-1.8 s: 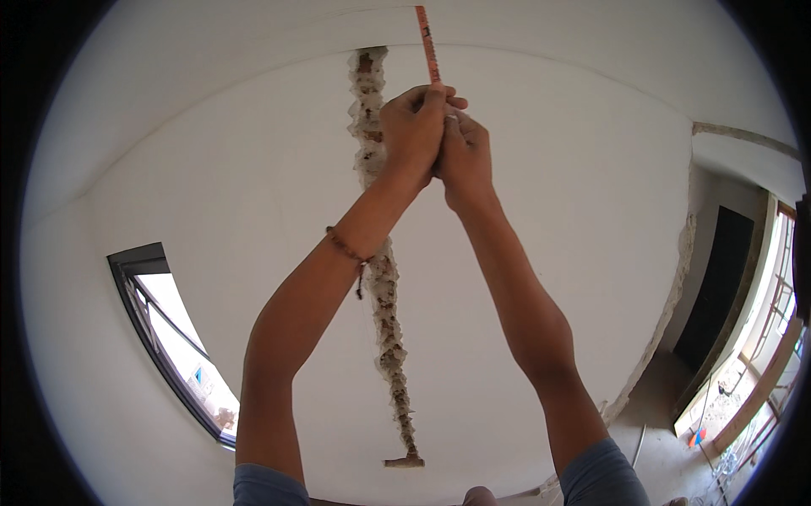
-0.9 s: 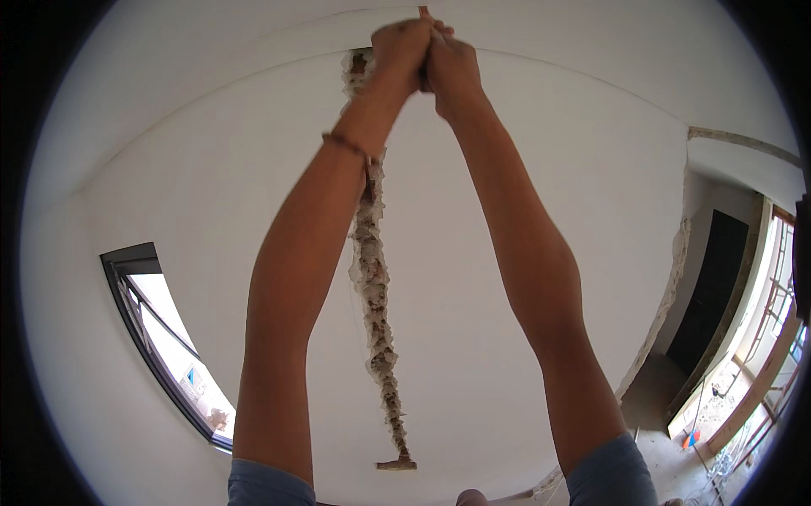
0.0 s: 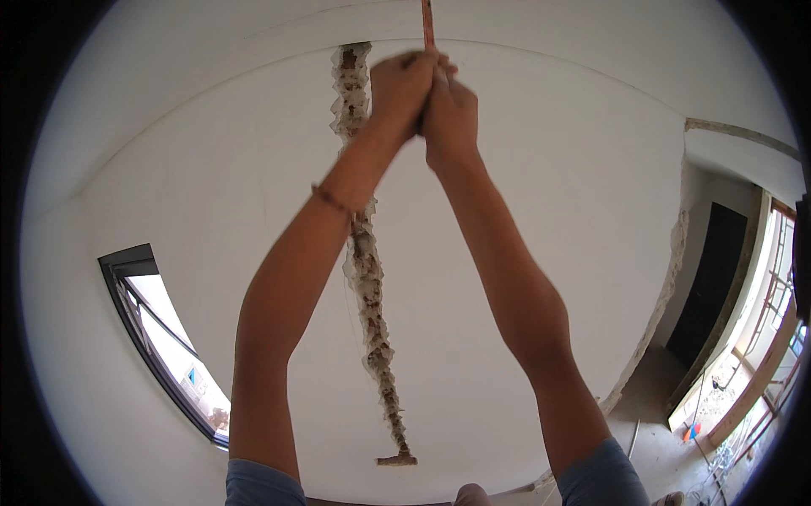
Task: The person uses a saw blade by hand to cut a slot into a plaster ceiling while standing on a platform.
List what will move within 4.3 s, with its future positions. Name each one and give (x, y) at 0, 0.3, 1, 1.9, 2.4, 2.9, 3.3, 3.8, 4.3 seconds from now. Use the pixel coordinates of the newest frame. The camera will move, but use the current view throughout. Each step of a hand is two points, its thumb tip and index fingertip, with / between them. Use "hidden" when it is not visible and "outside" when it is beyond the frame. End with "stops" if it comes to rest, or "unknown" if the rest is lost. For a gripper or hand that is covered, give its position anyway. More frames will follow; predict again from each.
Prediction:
orange hacksaw blade: (430, 38) (436, 23) (470, 145) (559, 408) (474, 361) (463, 164) (455, 111) (477, 108) (460, 107)
left hand: (434, 48)/(446, 61) (444, 35)/(457, 44) (478, 165)/(488, 178) (447, 470)/(439, 469) (467, 385)/(468, 375) (474, 126)/(468, 132) (456, 85)/(439, 61) (342, 302)/(340, 297) (355, 419)/(356, 421)
right hand: (437, 69)/(415, 81) (447, 48)/(428, 69) (486, 187)/(470, 216) (553, 401)/(540, 411) (490, 374)/(485, 381) (500, 127)/(498, 116) (461, 26)/(468, 38) (454, 14)/(464, 18) (439, 8)/(451, 12)

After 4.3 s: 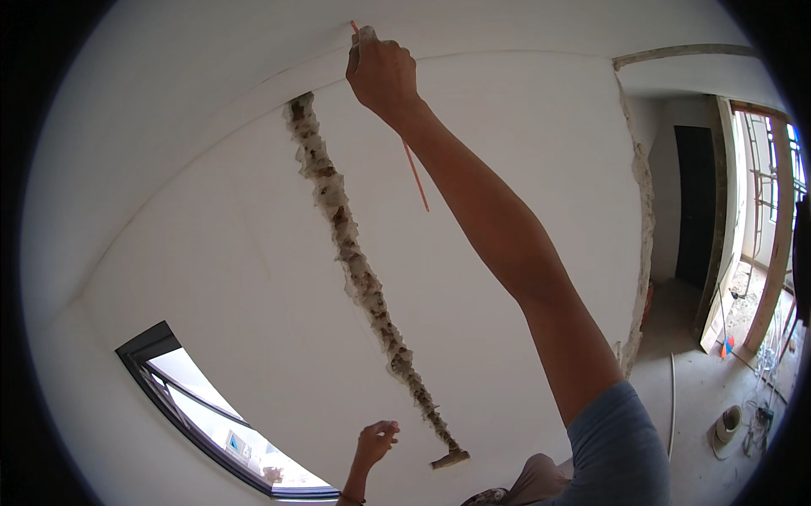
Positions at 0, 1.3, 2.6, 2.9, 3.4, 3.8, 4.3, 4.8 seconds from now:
orange hacksaw blade: (398, 126) (391, 125) (399, 126) (397, 127) (391, 127) (380, 127) (358, 79) (379, 99)
left hand: (396, 425)/(397, 427) (372, 83)/(371, 90) (378, 82)/(375, 87) (377, 82)/(374, 87) (378, 84)/(376, 89) (369, 84)/(369, 89) (357, 48)/(362, 59) (385, 102)/(404, 109)
right hand: (356, 50)/(367, 49) (403, 128)/(391, 150) (425, 157)/(417, 181) (418, 161)/(410, 184) (412, 164)/(403, 187) (398, 167)/(391, 190) (363, 92)/(354, 112) (390, 118)/(374, 123)

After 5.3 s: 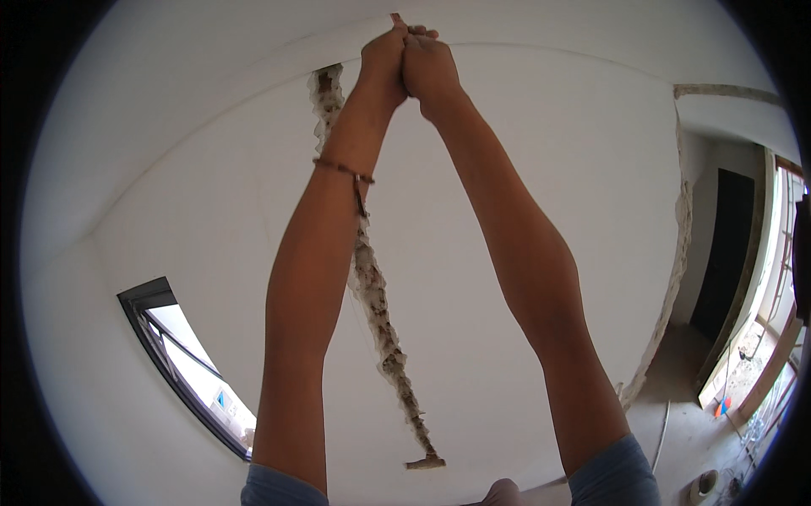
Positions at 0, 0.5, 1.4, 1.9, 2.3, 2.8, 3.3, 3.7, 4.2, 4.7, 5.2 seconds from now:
orange hacksaw blade: (398, 19) (413, 39) (449, 190) (452, 113) (468, 116) (479, 108) (475, 125) (456, 106) (466, 108) (455, 100) (428, 4)
left hand: (408, 31)/(424, 35) (422, 56)/(442, 64) (456, 228)/(452, 225) (419, 344)/(419, 326) (367, 439)/(379, 440) (362, 463)/(369, 459) (366, 470)/(378, 467) (378, 462)/(397, 464) (364, 477)/(384, 482) (364, 261)/(392, 259) (417, 14)/(443, 16)
right hand: (406, 39)/(396, 49) (429, 72)/(407, 85) (441, 113)/(443, 117) (414, 22)/(423, 29) (416, 13)/(426, 20) (416, 11)/(427, 14) (420, 10)/(427, 17) (414, 17)/(424, 22) (417, 17)/(426, 22) (433, 81)/(448, 85) (431, 40)/(445, 41)

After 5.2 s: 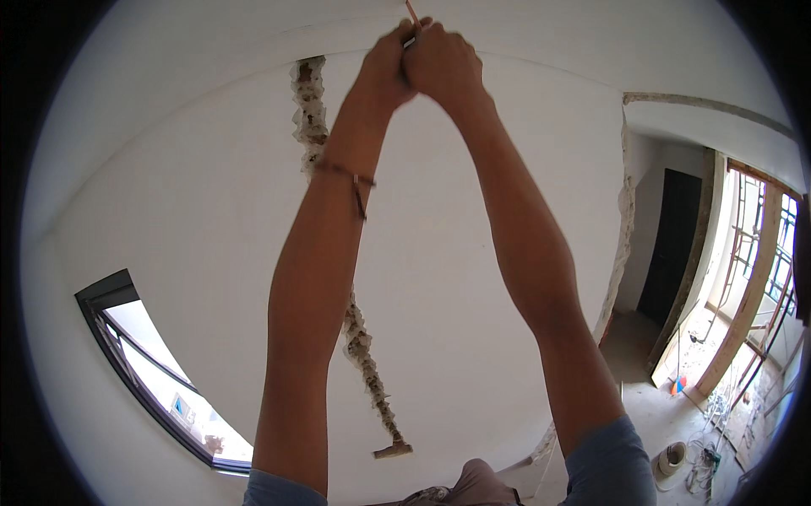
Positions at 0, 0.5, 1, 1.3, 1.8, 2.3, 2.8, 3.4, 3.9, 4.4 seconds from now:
orange hacksaw blade: (413, 14) (416, 81) (412, 41) (405, 30) (417, 59) (409, 71) (427, 118) (434, 112) (425, 110) (426, 89)
left hand: (401, 21)/(424, 25) (415, 80)/(432, 86) (410, 48)/(426, 54) (415, 38)/(429, 44) (410, 63)/(424, 67) (410, 73)/(425, 81) (423, 122)/(441, 127) (425, 47)/(417, 53) (419, 44)/(414, 50) (406, 39)/(422, 50)
right hand: (412, 46)/(422, 47) (423, 119)/(431, 114) (419, 76)/(425, 78) (419, 61)/(423, 65) (418, 87)/(422, 93) (418, 109)/(423, 106) (444, 182)/(443, 185) (454, 153)/(453, 172) (443, 154)/(445, 172) (432, 109)/(433, 125)

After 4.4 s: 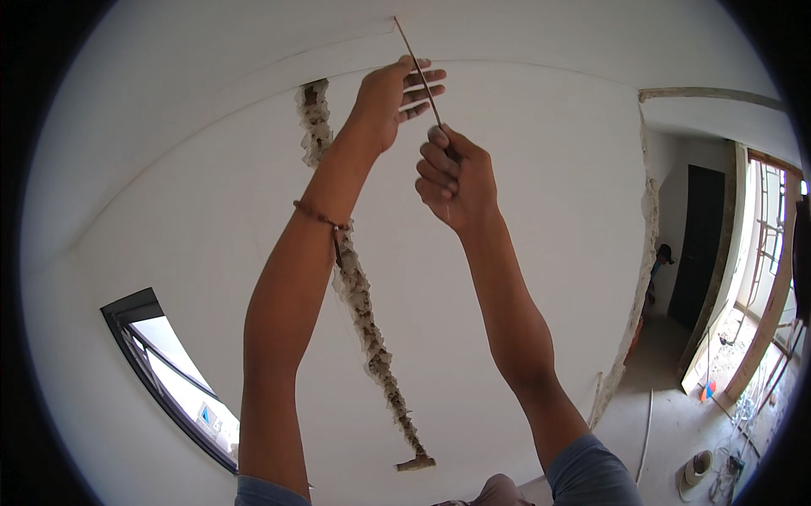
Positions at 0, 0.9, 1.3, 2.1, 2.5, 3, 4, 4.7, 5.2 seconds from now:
orange hacksaw blade: (435, 108) (407, 50) (421, 99) (417, 71) (413, 72) (391, 36) (406, 34) (395, 21) (406, 40)
left hand: (410, 56)/(429, 65) (401, 60)/(416, 67) (410, 109)/(429, 123) (412, 84)/(429, 92) (408, 88)/(425, 98) (391, 45)/(406, 53) (402, 48)/(420, 57) (392, 30)/(406, 40) (397, 44)/(413, 54)
right hand: (443, 128)/(443, 145) (425, 68)/(419, 76) (436, 125)/(435, 146) (440, 95)/(436, 113) (433, 96)/(433, 110) (411, 57)/(406, 66) (428, 59)/(426, 72) (412, 39)/(409, 50) (422, 57)/(419, 74)

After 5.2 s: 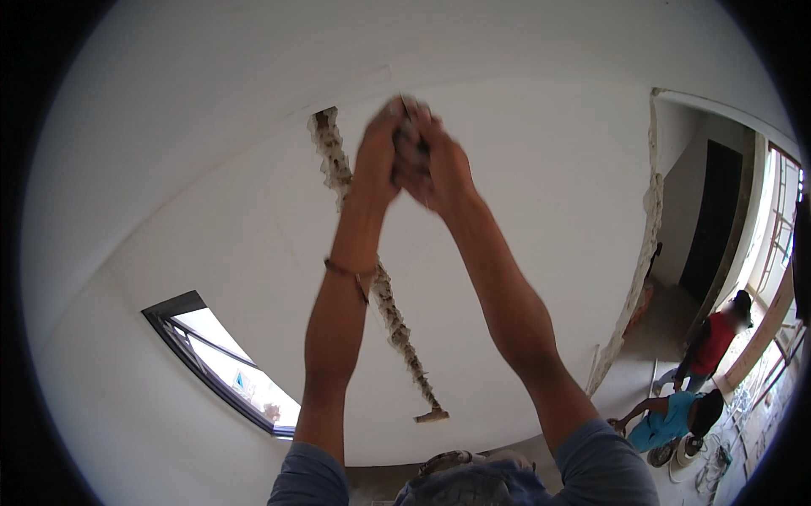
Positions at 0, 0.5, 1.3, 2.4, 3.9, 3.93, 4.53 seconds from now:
orange hacksaw blade: (403, 99) (415, 144) (391, 76) (391, 81) (417, 154) (420, 167) (425, 158)
left hand: (394, 103)/(410, 116) (413, 156)/(428, 172) (388, 87)/(407, 100) (393, 95)/(411, 110) (411, 171)/(430, 189) (417, 194)/(435, 212) (420, 177)/(438, 200)
right hand: (419, 114)/(417, 139) (444, 168)/(436, 194) (413, 99)/(411, 125) (418, 117)/(417, 136) (442, 191)/(424, 186) (448, 214)/(424, 198) (452, 193)/(440, 213)

